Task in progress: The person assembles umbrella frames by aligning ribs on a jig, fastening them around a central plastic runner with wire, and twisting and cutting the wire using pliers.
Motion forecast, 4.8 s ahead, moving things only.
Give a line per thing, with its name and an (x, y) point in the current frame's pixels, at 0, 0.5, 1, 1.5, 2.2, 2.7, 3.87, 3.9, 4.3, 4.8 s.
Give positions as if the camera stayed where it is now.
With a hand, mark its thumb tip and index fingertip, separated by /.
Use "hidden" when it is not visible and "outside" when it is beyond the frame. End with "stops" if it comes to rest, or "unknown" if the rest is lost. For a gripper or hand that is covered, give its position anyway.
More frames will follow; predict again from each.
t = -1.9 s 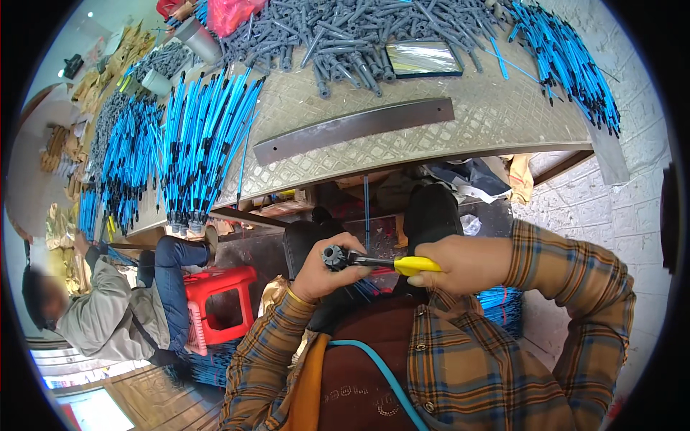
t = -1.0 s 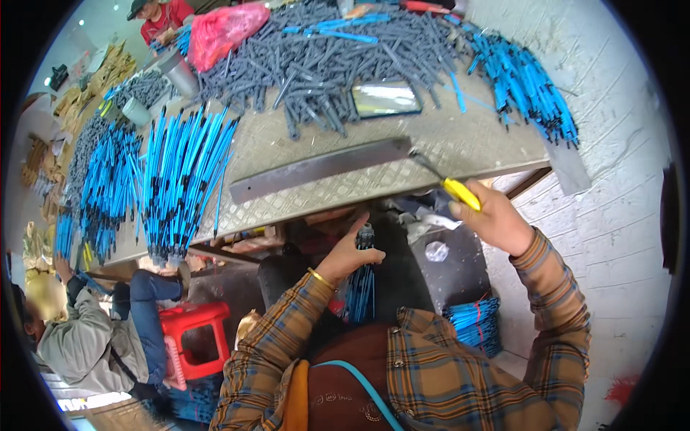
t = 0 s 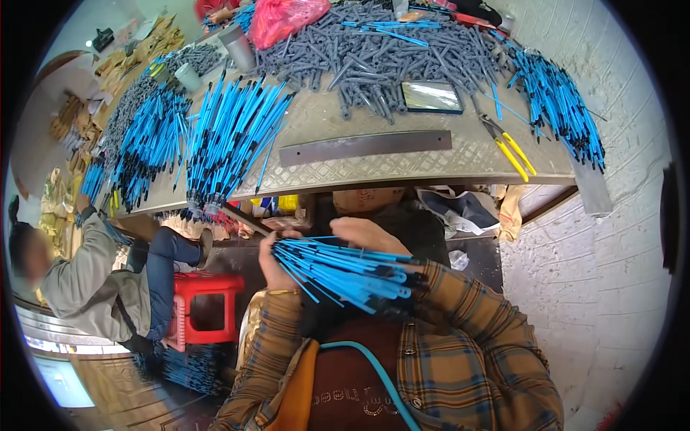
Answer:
blue umbrella frame assembly: (340, 272) (354, 302) (335, 296) (339, 303) (353, 297) (361, 303) (343, 306) (342, 306) (346, 307) (346, 313)
gray plastic runner: hidden hidden hidden hidden hidden (345, 154) (341, 294) (341, 294) (343, 299) (343, 306)
left hand: (263, 234)/(285, 232) (322, 280)/(337, 290) (313, 301)/(325, 301) (328, 295)/(343, 293) (332, 171)/(338, 164) (337, 164)/(350, 152) (330, 305)/(343, 290) (329, 306)/(342, 290) (332, 318)/(343, 287) (344, 316)/(345, 288)
right hand: (346, 274)/(334, 227) (378, 318)/(354, 292) (381, 300)/(338, 260) (346, 318)/(336, 301) (354, 304)/(336, 292) (366, 309)/(364, 305) (347, 311)/(348, 303) stops

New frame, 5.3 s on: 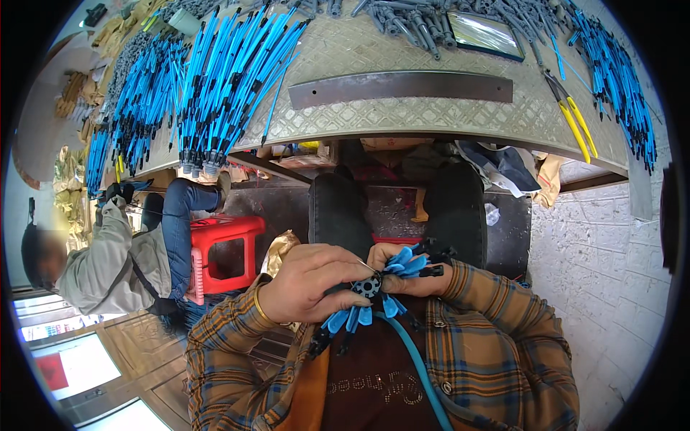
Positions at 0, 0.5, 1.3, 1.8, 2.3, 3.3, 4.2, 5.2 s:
yellow-handled pliers: (571, 114) (571, 114) (571, 114) (571, 114) (571, 114) (571, 114) (419, 218) (412, 228)
blue umbrella frame assembly: (370, 293) (370, 298) (369, 288) (317, 198) (321, 210) (351, 227) (345, 222) (347, 218)
gray plastic runner: (367, 287) (369, 292) (373, 285) (315, 199) (314, 213) (345, 230) (339, 225) (342, 218)
left hand: (362, 304)/(369, 274) (361, 308)/(362, 275) (365, 280)/(368, 187) (334, 214)/(307, 188) (334, 216)/(322, 200) (363, 232)/(357, 216) (373, 254)/(379, 209) (372, 261)/(379, 221)
right hand: (377, 289)/(379, 276) (380, 294)/(372, 277) (377, 291)/(358, 269) (326, 222)/(327, 193) (337, 263)/(332, 213) (381, 212)/(383, 213) (457, 243)/(439, 215) (440, 249)/(422, 206)

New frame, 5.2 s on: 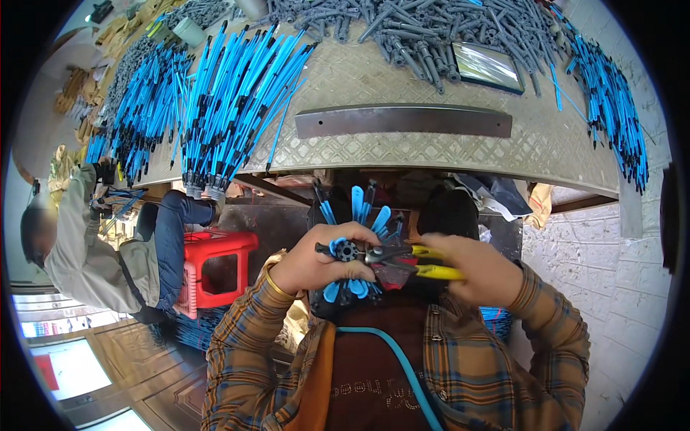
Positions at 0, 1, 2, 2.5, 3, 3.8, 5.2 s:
yellow-handled pliers: (412, 261) (414, 291) (415, 282) (405, 294) (415, 277) (561, 147) (561, 143)
blue umbrella frame assembly: (349, 250) (356, 258) (356, 259) (350, 265) (353, 261) (402, 234) (231, 119)
gray plastic runner: (345, 250) (354, 259) (352, 262) (346, 265) (347, 265) hidden hidden
left hand: (373, 291)/(379, 253) (374, 296)/(383, 256) (374, 297)/(387, 256) (364, 301)/(382, 262) (370, 297)/(384, 260) (403, 284)/(413, 244) (161, 153)/(138, 141)
right hand: (436, 279)/(422, 241) (436, 311)/(404, 288) (443, 290)/(437, 299) (425, 300)/(422, 314) (437, 291)/(440, 288) (557, 172)/(564, 149) (232, 99)/(250, 117)

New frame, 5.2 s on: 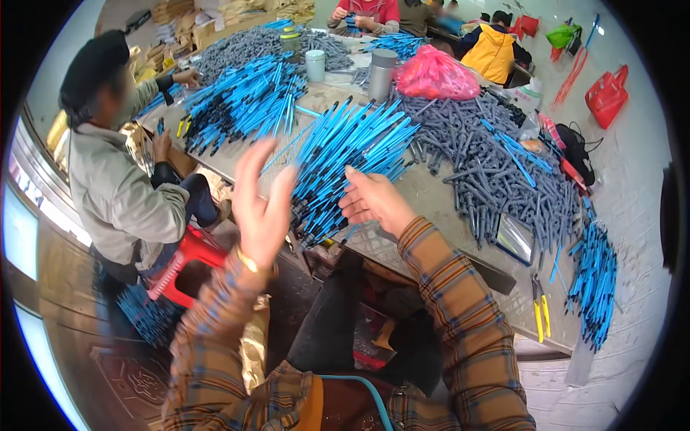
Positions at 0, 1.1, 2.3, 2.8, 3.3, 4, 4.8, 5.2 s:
thin metal wire: hidden (360, 285) (397, 288) (472, 280) (490, 278) (446, 229) (413, 264) hidden
bunch of blue umbrella ribs: hidden hidden (574, 264) (562, 262) (520, 257) (486, 294) (423, 319) (452, 302)
blue umbrella rib: hidden hidden hidden hidden hidden hidden (569, 259) (588, 307)
left hand: (289, 174)/(274, 145) (347, 280)/(358, 271) (399, 292)/(403, 290) (471, 281)/(477, 276) (488, 285)/(499, 269) (448, 225)/(469, 252) (403, 277)/(416, 292) (462, 306)/(476, 284)
right hand: (350, 171)/(349, 191) (507, 254)/(506, 251) (559, 311)/(553, 316) (516, 326)/(549, 300) (509, 330)/(527, 309) (503, 336)/(521, 314) (562, 298)/(562, 284) (608, 302)/(601, 292)

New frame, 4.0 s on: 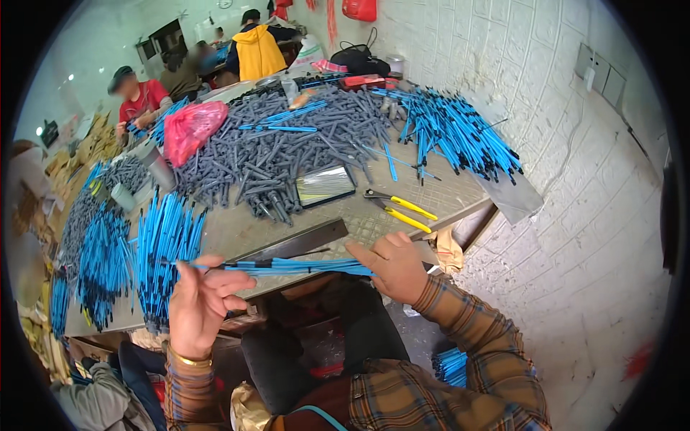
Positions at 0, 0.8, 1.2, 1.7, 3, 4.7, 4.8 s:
thin metal wire: (178, 265) (188, 300) hidden hidden hidden hidden hidden
bunch of blue umbrella ribs: (275, 267) (239, 326) (238, 301) (294, 269) (271, 295) (286, 266) (270, 257)
blue umbrella rib: hidden (395, 144) (388, 177) (352, 314) hidden hidden hidden
left hand: (176, 262)/(218, 259) (191, 312)/(207, 314) (247, 298)/(250, 271) (325, 306)/(317, 285) (244, 309)/(237, 289) (269, 239)/(270, 232) (270, 241)/(271, 236)
right hand: (369, 268)/(351, 242) (424, 177)/(410, 168) (406, 149)/(393, 149) (323, 273)/(311, 271) (373, 200)/(372, 185) (399, 306)/(394, 300) (398, 307)/(392, 302)

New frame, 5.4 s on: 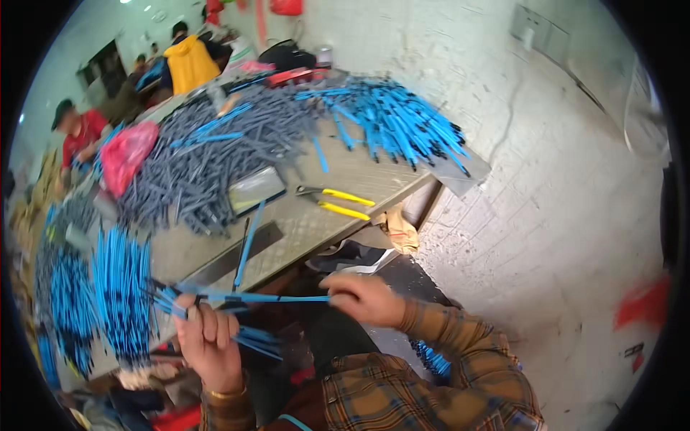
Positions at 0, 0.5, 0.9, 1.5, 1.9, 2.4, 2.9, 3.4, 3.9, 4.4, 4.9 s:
bunch of blue umbrella ribs: (216, 320) (256, 317) (247, 302) (255, 294) (233, 308) (215, 291) (218, 301) (222, 304) (228, 325) (228, 325) (224, 317)
blue umbrella rib: hidden (416, 127) (333, 106) hidden hidden hidden hidden hidden hidden hidden hidden
blue umbrella rib: hidden hidden hidden (389, 134) (342, 122) (259, 236) (250, 317) (269, 284) hidden hidden hidden
blue umbrella rib: hidden hidden hidden hidden hidden hidden hidden hidden (365, 135) (363, 142) (346, 143)
left hand: (188, 312)/(189, 301) (242, 322)/(252, 308) (236, 294)/(239, 270) (225, 290)/(224, 279) (212, 304)/(220, 284) (210, 270)/(208, 255) (206, 279)/(195, 272) (197, 300)/(184, 287) (204, 332)/(203, 313) (227, 326)/(232, 299) (222, 316)/(219, 283)
right hand: (340, 291)/(334, 276) (437, 152)/(438, 137) (385, 144)/(379, 129) (383, 170)/(391, 155) (374, 164)/(377, 151) (332, 263)/(338, 259) (323, 318)/(329, 308) (343, 259)/(345, 248) (386, 164)/(394, 161) (382, 159)/(381, 164) (366, 170)/(367, 177)

